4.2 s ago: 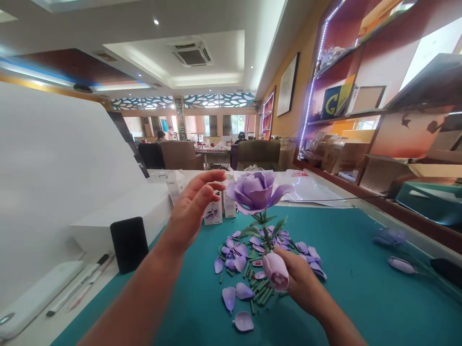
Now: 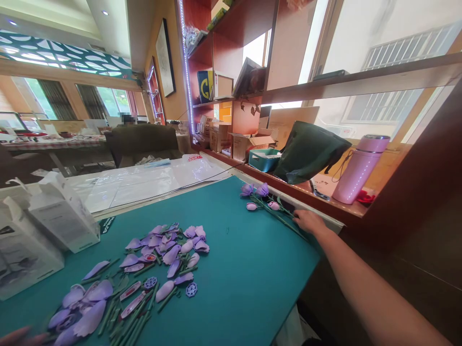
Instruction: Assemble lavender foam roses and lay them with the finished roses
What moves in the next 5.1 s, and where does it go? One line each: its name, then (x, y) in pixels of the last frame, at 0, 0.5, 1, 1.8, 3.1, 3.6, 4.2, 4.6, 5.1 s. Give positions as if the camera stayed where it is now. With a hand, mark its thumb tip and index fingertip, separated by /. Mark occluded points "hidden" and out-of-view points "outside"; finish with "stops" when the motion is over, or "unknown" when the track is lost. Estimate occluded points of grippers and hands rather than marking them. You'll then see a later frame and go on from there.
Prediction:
right hand: (293, 221)/(295, 218) (291, 219)/(293, 217) (270, 202)/(269, 202) (199, 248)/(201, 245) (162, 256)/(171, 256) (64, 344)/(80, 339) (129, 276)/(132, 281) (141, 286)/(136, 292) (145, 313)/(138, 323)

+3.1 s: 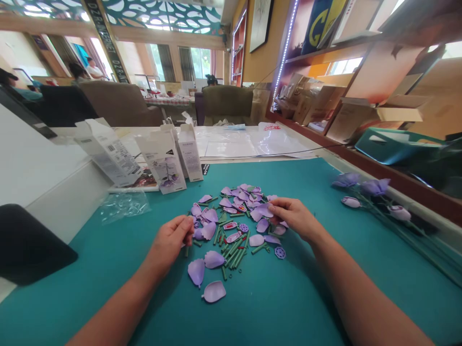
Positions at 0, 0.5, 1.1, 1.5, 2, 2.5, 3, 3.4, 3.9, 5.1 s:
green plastic stem: hidden hidden hidden hidden hidden hidden (214, 238) (201, 232) (201, 236) (214, 239)
left hand: (196, 218)/(194, 235) (213, 240)/(213, 249) (200, 228)/(198, 245) (205, 238)/(200, 249) (204, 235)/(203, 245) (209, 239)/(215, 238) (215, 245)/(218, 235) (203, 224)/(200, 228) (206, 226)/(204, 226) (216, 245)/(223, 246)
right hand: (264, 209)/(265, 211) (215, 238)/(219, 239) (241, 213)/(239, 217) (240, 223)/(235, 225) (242, 244)/(236, 247) (236, 240)/(233, 242) (218, 244)/(218, 253) (252, 221)/(248, 226) (248, 236)/(245, 239) (220, 238)/(221, 236)

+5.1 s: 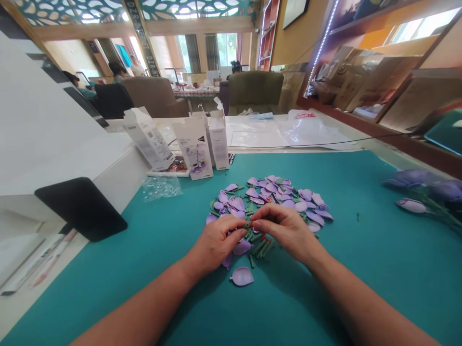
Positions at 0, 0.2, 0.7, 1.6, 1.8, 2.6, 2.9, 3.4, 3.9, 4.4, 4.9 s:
left hand: (246, 231)/(252, 233) (246, 231)/(251, 237) (245, 231)/(249, 237) (245, 230)/(248, 236) (240, 224)/(243, 230) (245, 225)/(245, 232) (246, 229)/(246, 230) (244, 228)/(249, 234) (242, 228)/(248, 238) (241, 230)/(247, 237) (246, 228)/(243, 240)
right hand: (252, 224)/(252, 223) (249, 227)/(250, 226) (249, 225)/(248, 228) (252, 221)/(247, 225) (257, 225)/(254, 231) (254, 233)/(250, 235) (247, 227)/(249, 224) (256, 213)/(260, 216) (253, 215)/(260, 219) (249, 218)/(256, 223) (255, 218)/(258, 232)

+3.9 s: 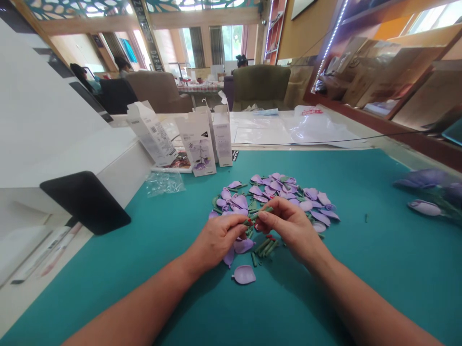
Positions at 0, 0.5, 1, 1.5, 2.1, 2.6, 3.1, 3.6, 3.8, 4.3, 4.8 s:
green plastic stem: (245, 224) (245, 224) (249, 222) (250, 219) (247, 213) (244, 214) (248, 224) (249, 227) stops
left hand: (245, 226)/(250, 237) (244, 228)/(249, 235) (249, 227)/(245, 239) (246, 225)/(251, 226) (245, 220)/(247, 221) (242, 220)/(247, 221) (247, 227)/(252, 228) (246, 230)/(249, 231) (248, 232)/(247, 236) stops
right hand: (257, 213)/(263, 218) (253, 217)/(259, 221) (258, 217)/(261, 231) (265, 221)/(265, 227) (271, 231)/(273, 238) (272, 228)/(272, 230) (260, 225)/(260, 228) (262, 225)/(260, 231) (262, 228)/(261, 234) (258, 225)/(258, 231) (254, 224)/(262, 232)

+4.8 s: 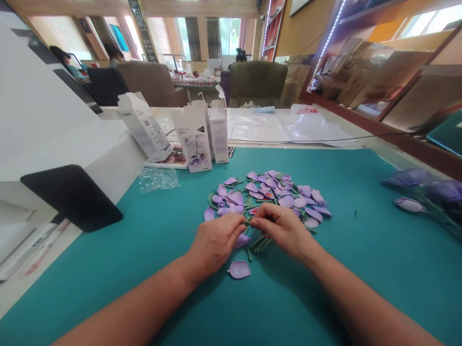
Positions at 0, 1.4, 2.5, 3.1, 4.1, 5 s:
left hand: (243, 226)/(246, 232) (248, 220)/(247, 221) (243, 225)/(243, 229) (246, 224)/(245, 228) (243, 220)/(246, 224) (243, 222)/(248, 217)
right hand: (249, 220)/(257, 228) (260, 210)/(259, 205) (253, 214)/(253, 212) (256, 212)/(253, 208) (268, 232)/(268, 237) (257, 215)/(253, 213)

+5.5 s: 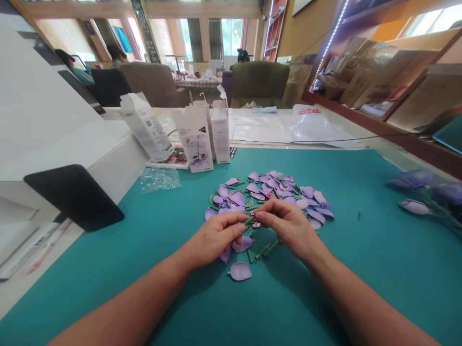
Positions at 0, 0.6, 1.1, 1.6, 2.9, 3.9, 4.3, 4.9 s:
green plastic stem: (248, 221) (247, 222) (246, 222) (246, 222) (240, 214) (244, 220) stops
left hand: (247, 227)/(252, 221) (247, 226)/(254, 228) (245, 225)/(254, 227) (245, 226)/(253, 225) (242, 218)/(245, 218) (244, 225)/(251, 219) stops
right hand: (254, 214)/(256, 219) (252, 215)/(256, 222) (250, 217)/(254, 224) (252, 216)/(254, 222) (267, 249)/(261, 253) (260, 208)/(268, 209) (257, 211)/(264, 213) (254, 213)/(255, 220)

